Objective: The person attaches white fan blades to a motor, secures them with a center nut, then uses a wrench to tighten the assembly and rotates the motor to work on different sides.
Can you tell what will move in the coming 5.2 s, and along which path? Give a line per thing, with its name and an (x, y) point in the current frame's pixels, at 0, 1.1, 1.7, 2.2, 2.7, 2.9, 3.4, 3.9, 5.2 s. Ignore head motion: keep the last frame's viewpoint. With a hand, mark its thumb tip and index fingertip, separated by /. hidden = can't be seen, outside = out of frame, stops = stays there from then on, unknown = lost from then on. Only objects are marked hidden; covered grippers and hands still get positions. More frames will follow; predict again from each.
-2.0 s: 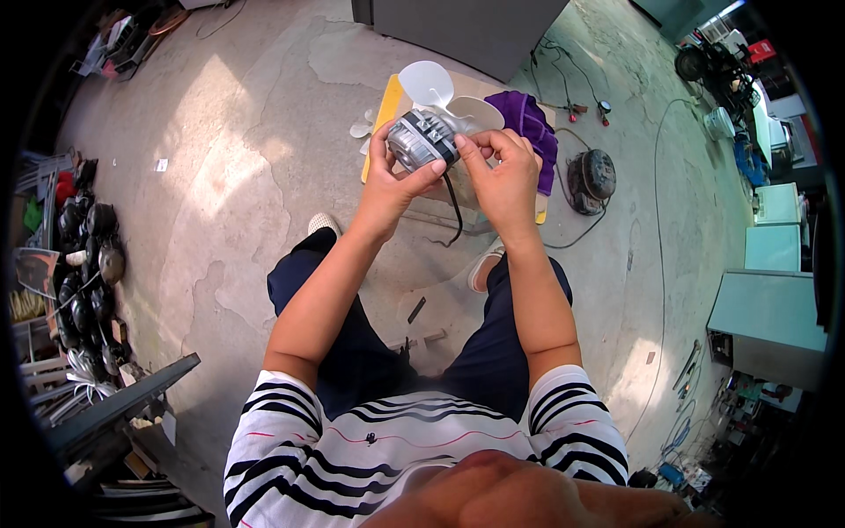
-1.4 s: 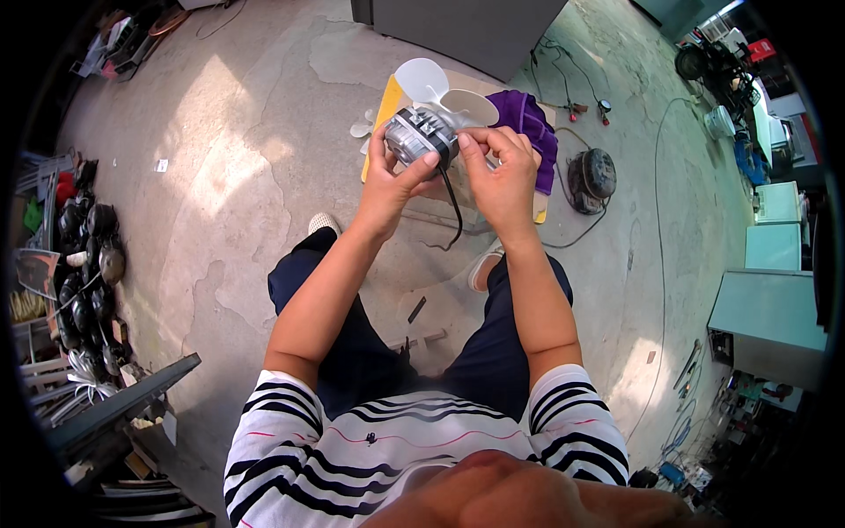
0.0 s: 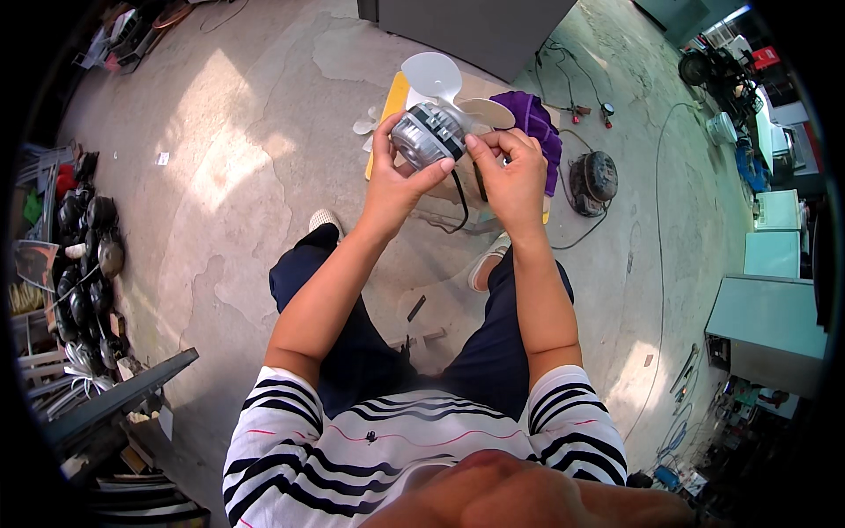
left hand: (446, 163)/(399, 113) (448, 162)/(402, 114) (443, 154)/(404, 118) (433, 144)/(405, 120) (448, 161)/(404, 122) (445, 160)/(404, 124) (440, 155)/(407, 127) (440, 161)/(407, 128) (436, 154)/(407, 132)
right hand: (468, 142)/(477, 147) (466, 140)/(476, 147) (469, 145)/(473, 142) (474, 144)/(479, 128) (474, 149)/(468, 138) (475, 149)/(470, 143) (478, 156)/(461, 142) stops

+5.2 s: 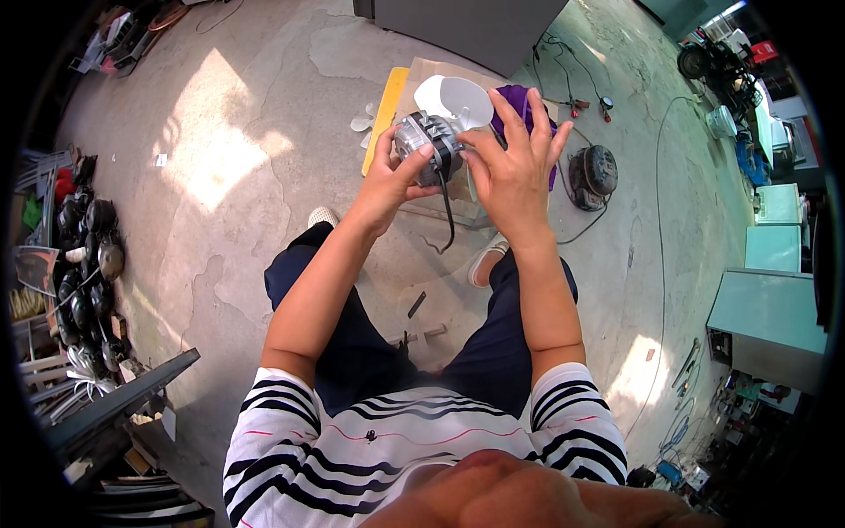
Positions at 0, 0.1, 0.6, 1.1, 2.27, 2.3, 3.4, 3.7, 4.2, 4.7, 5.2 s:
silver fan motor with white blades: (429, 143) (429, 143) (430, 143) (431, 138) (418, 127) (418, 127) (405, 118) (411, 117) (388, 112) (363, 106) (364, 109)
long thin metal bolt: hidden hidden (460, 146) (465, 144) (460, 137) (460, 137) (415, 132) (418, 128) (501, 102) hidden hidden
left hand: (433, 149)/(403, 128) (432, 147)/(404, 128) (436, 153)/(405, 128) (433, 147)/(404, 123) (432, 152)/(391, 109) (432, 153)/(391, 108) (408, 129)/(388, 109) (410, 127)/(393, 111) (366, 111)/(368, 102) (315, 108)/(356, 95) (359, 122)/(373, 110)
right hand: (475, 153)/(463, 141) (475, 155)/(462, 141) (473, 151)/(464, 144) (478, 149)/(482, 141) (468, 140)/(464, 133) (471, 137)/(463, 135) (432, 156)/(420, 137) (435, 148)/(423, 133) (497, 108)/(505, 103) (488, 134)/(487, 132) (495, 129)/(497, 122)

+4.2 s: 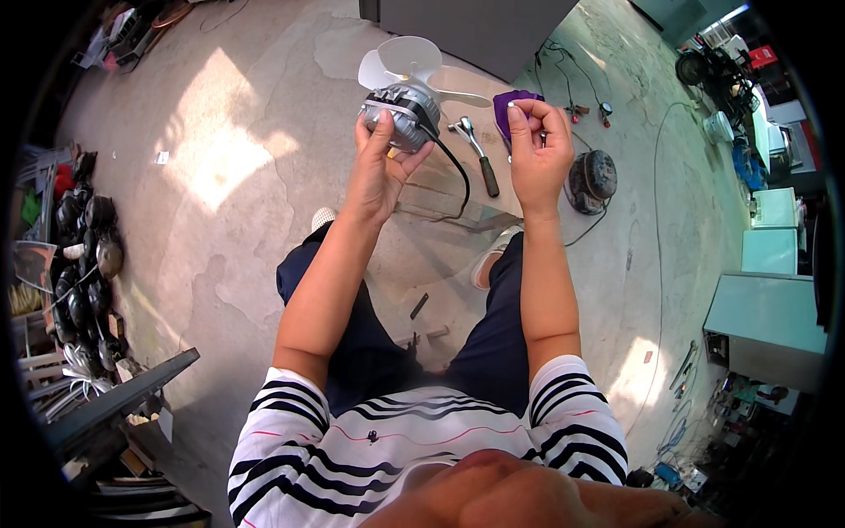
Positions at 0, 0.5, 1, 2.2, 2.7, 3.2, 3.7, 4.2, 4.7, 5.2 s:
silver fan motor with white blades: (401, 112) (378, 105) (378, 108) (410, 142) (434, 141) (434, 144) (430, 144) (434, 146) (439, 151) (450, 161)
ratchet wrench with black handle: (479, 154) (479, 154) (479, 154) (515, 215) (501, 210) (508, 214) (527, 203) (502, 206) (502, 212) (507, 221)
left hand: (382, 110)/(380, 102) (331, 105)/(370, 94) (374, 121)/(385, 110) (394, 131)/(396, 114) (438, 177)/(414, 114) (438, 183)/(405, 113) (434, 185)/(404, 112) (437, 188)/(410, 112) (439, 190)/(417, 117) (442, 193)/(430, 126)
right hand: (508, 111)/(515, 106) (494, 137)/(493, 135) (502, 132)/(503, 125) (513, 247)/(515, 190) (493, 238)/(502, 190) (495, 244)/(515, 197) (523, 231)/(533, 186) (504, 229)/(504, 194) (500, 236)/(501, 196) (505, 244)/(506, 204)

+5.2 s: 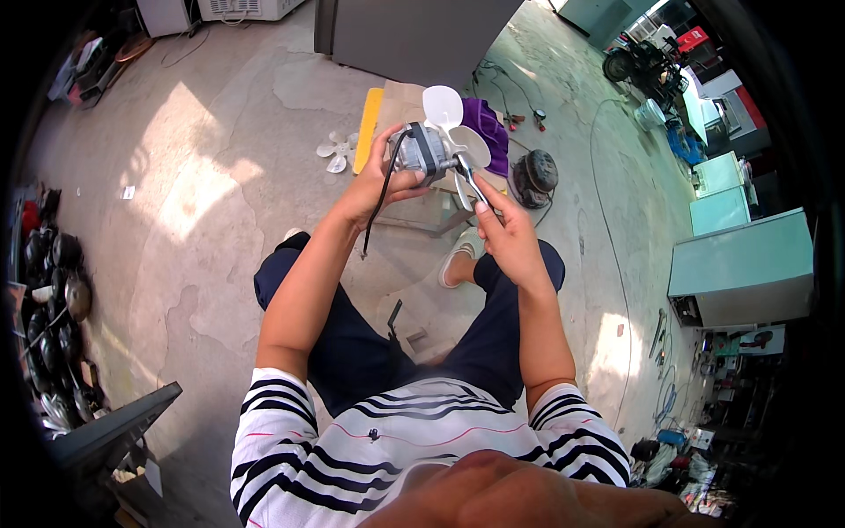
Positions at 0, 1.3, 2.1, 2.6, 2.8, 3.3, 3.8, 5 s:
silver fan motor with white blades: (422, 149) (405, 160) (415, 154) (421, 146) (421, 145) (425, 142) (431, 151) (424, 141)
ratchet wrench with black handle: (475, 189) (441, 183) (466, 181) (487, 182) stops
left hand: (420, 173)/(402, 126) (387, 124)/(414, 141) (413, 153)/(398, 134) (432, 175)/(405, 121) (432, 172)/(404, 117) (426, 166)/(400, 114) (428, 167)/(406, 131) (428, 176)/(399, 114)
right hand: (477, 206)/(471, 178) (450, 210)/(445, 178) (471, 200)/(466, 173) (496, 192)/(480, 172) (494, 193)/(480, 173) (483, 206)/(477, 177) (481, 208)/(480, 175) (490, 207)/(483, 173)

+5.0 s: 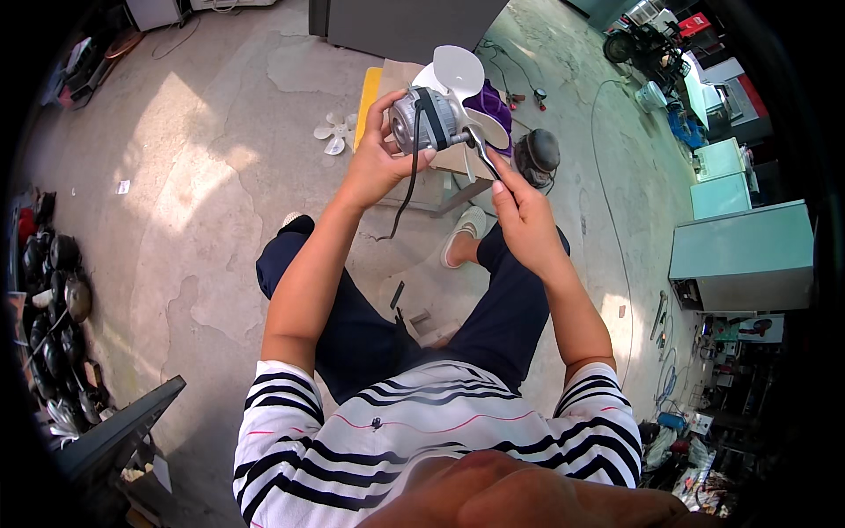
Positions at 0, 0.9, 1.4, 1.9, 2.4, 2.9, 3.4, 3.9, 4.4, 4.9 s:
silver fan motor with white blades: (426, 119) (428, 127) (429, 128) (421, 119) (425, 127) (398, 116) (406, 113) (397, 102) (406, 100) (406, 100)
ratchet wrench with black handle: (488, 161) (489, 169) (480, 154) (486, 163) (481, 153) (527, 133) (502, 119) (477, 106) (453, 95) hidden
left hand: (431, 155)/(400, 92) (433, 166)/(410, 99) (429, 146)/(401, 103) (428, 157)/(397, 89) (416, 135)/(399, 105) (401, 124)/(371, 100) (400, 117)/(379, 98) (404, 116)/(363, 95) (414, 119)/(372, 92) (410, 115)/(375, 93)
right hand: (496, 187)/(489, 151) (499, 191)/(487, 161) (488, 189)/(485, 149) (495, 185)/(486, 151) (491, 179)/(486, 141) (523, 161)/(517, 145) (451, 135)/(453, 131) (423, 133)/(435, 104) stops

